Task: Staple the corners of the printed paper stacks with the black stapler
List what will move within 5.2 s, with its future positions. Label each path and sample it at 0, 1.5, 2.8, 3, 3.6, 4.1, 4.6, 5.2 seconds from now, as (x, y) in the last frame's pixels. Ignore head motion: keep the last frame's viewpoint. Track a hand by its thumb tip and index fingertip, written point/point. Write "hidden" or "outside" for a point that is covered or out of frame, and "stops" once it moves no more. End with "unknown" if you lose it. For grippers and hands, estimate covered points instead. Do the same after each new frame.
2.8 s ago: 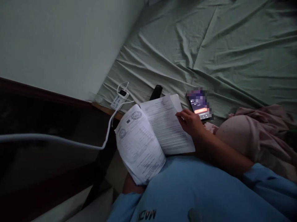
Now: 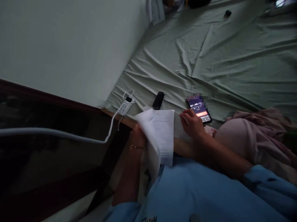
stack of white printed papers: (158, 137) (168, 132) (164, 138) (162, 136) (167, 136) (166, 135) (166, 138) (168, 138)
left hand: (140, 127)/(146, 131) (147, 134)/(150, 131) (152, 142)/(155, 138) (148, 141)/(150, 138) (152, 140)/(154, 135) (150, 137)/(154, 133) (150, 136)/(153, 133) (150, 134)/(156, 131)
right hand: (182, 117)/(179, 116) (179, 116)/(176, 121) (180, 132)/(177, 135) (179, 136)/(177, 138) (185, 132)/(185, 124) (182, 125)/(180, 125) (181, 126)/(179, 123) unknown

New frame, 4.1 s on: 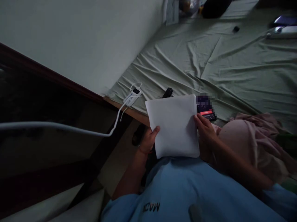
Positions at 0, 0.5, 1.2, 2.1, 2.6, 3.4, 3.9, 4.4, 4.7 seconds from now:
stack of white printed papers: (174, 126) (175, 129) (176, 129) (175, 133) stops
left hand: (160, 127)/(161, 124) (160, 125)/(161, 124) (161, 123)/(163, 122) (159, 120)/(163, 119) (161, 121)/(163, 119) (163, 119)/(164, 117) (162, 120)/(164, 120) (163, 125)/(164, 127) (160, 128)/(165, 131)

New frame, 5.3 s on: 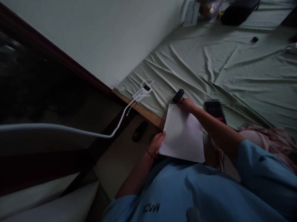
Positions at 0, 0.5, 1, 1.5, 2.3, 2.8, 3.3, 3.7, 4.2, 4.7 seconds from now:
stack of white printed papers: (183, 133) (183, 130) (183, 130) (180, 131) (177, 134) (177, 126) (179, 127) (182, 129) (182, 127) (181, 122)
left hand: (167, 132)/(169, 136) (165, 132)/(168, 138) (165, 133)/(166, 141) (163, 133)/(165, 140) (157, 141)/(157, 149) (157, 142)/(162, 147) unknown
right hand: (178, 104)/(178, 105) (181, 102)/(181, 104) (181, 100)/(180, 99) (181, 102)/(173, 100) (197, 102)/(194, 98) (193, 124)/(190, 124) (195, 123)/(193, 126) (201, 119)/(199, 119) (198, 119)/(199, 124) (200, 120)/(198, 121)

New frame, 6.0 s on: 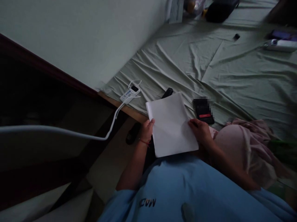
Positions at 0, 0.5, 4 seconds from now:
stack of white printed papers: (172, 125) (174, 124) (162, 131)
right hand: (189, 123)/(187, 123) (193, 121)/(191, 120) (135, 167)/(139, 164)

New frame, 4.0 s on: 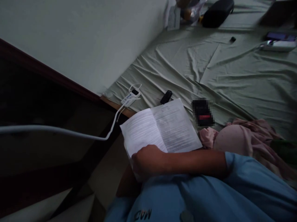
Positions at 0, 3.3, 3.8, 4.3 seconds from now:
stack of white printed papers: (161, 133) (158, 134) (160, 133) (168, 131)
right hand: (135, 169)/(139, 166) (145, 147)/(154, 150) (147, 160)/(144, 159) (163, 146)/(164, 144)

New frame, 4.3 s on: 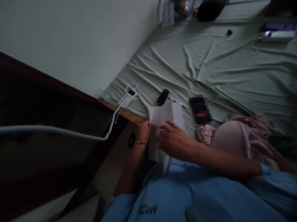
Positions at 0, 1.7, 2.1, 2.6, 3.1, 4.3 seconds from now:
stack of white printed papers: (166, 131) (171, 134) (172, 133) (170, 132) (170, 134) (168, 136)
left hand: (147, 122)/(150, 126) (150, 120)/(153, 119) (154, 121)/(155, 119) (154, 126)/(157, 130) (156, 127)/(158, 132) (151, 119)/(156, 122)
right hand: (160, 146)/(161, 144) (167, 106)/(161, 99) (161, 108)/(163, 110) (164, 104)/(162, 104) (156, 112)/(155, 112) (156, 110)/(153, 109)

